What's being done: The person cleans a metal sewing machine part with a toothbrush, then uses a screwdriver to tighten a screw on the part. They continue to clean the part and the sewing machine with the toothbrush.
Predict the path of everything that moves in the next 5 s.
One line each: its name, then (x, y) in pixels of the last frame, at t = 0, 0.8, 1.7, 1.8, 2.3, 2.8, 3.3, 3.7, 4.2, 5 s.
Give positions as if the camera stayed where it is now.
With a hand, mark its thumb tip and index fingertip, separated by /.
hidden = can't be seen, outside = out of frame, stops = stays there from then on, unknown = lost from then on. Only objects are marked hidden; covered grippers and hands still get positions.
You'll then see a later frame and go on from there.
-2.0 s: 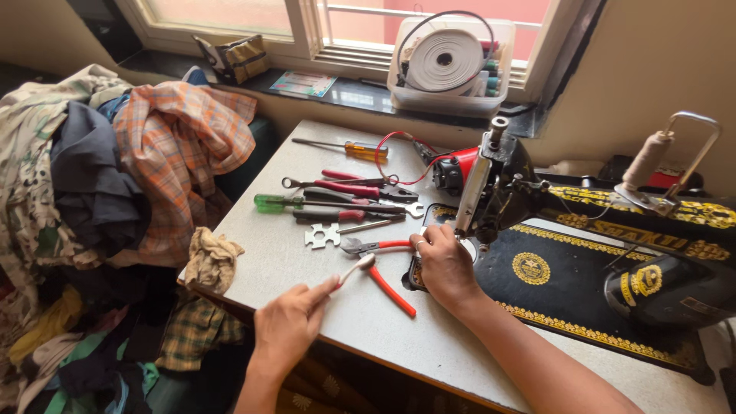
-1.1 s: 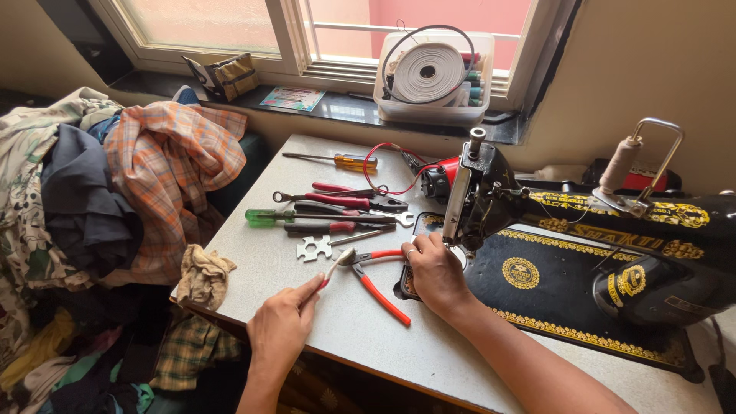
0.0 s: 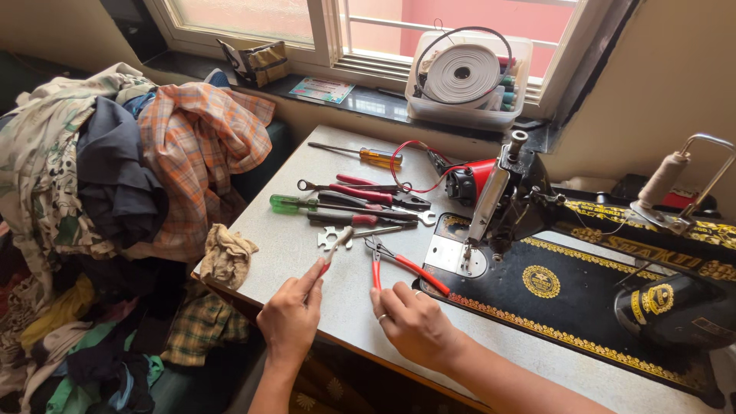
red and white toothbrush: (330, 255) (379, 287) (371, 278) (400, 287) (361, 296) (289, 166) (278, 166) (280, 168) stops
orange-red handled cutting pliers: (388, 260) (393, 265) (389, 261) (388, 259) (392, 259) (382, 241) (332, 166) (352, 157) stops
metal ring spanner: (353, 187) (353, 187) (353, 187) (353, 187) (353, 187) (353, 187) (353, 187) (353, 187) (355, 187) (356, 171)
yellow-handled screwdriver: (360, 154) (360, 154) (360, 154) (360, 154) (360, 154) (360, 154) (360, 154) (357, 143) (367, 138) (367, 138)
left hand: (320, 282)/(321, 261) (371, 301)/(376, 285) (368, 296)/(370, 277) (386, 307)/(391, 288) (345, 314)/(351, 297) (287, 180)/(284, 165) (278, 183)/(273, 173) (279, 185)/(274, 175) (281, 187)/(277, 178) (282, 187)/(279, 180)
right hand: (387, 310)/(380, 289) (418, 288)/(434, 281) (417, 272)/(428, 266) (420, 271)/(429, 262) (420, 271)/(427, 264) (411, 246)/(416, 243) (354, 158)/(355, 159) (361, 151)/(362, 147) (366, 169)/(364, 164) (369, 165)/(371, 165)

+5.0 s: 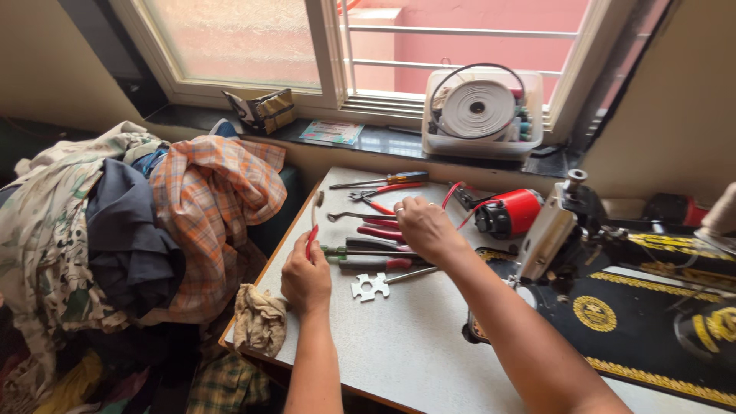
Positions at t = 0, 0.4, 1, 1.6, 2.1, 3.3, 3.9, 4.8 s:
red and white toothbrush: (314, 225) (307, 222) (410, 312) (475, 343) (440, 333) (394, 311) (380, 313) (488, 351)
metal ring spanner: (385, 217) (417, 280) (458, 300) (450, 299) (452, 301) (451, 307) stops
left hand: (314, 243)/(309, 235) (308, 240)/(303, 231) (406, 337)/(405, 318) (464, 372)/(466, 346) (435, 356)/(433, 330) (393, 337)/(389, 313) (378, 336)/(370, 319) (475, 381)/(473, 358)
right hand: (401, 212)/(402, 210) (447, 291)/(439, 281) (502, 324)/(503, 320) (506, 323)/(500, 292) (501, 324)/(496, 307) (503, 332)/(498, 324) (504, 329)/(509, 320) (513, 329)/(515, 326)

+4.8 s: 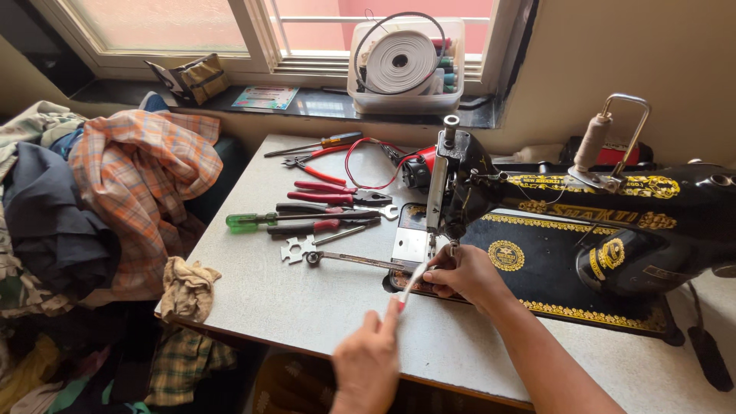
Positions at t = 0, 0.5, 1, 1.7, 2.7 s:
red and white toothbrush: (405, 296) (305, 279) (278, 281) (401, 295) (343, 286)
left hand: (392, 323)/(391, 303) (300, 309)/(295, 287) (259, 309)/(271, 288) (391, 324)/(393, 303) (336, 319)/(333, 295)
right hand: (425, 274)/(429, 271) (429, 266)/(432, 265) (436, 266)/(436, 263) (443, 249)/(431, 263) (417, 275)/(426, 274)

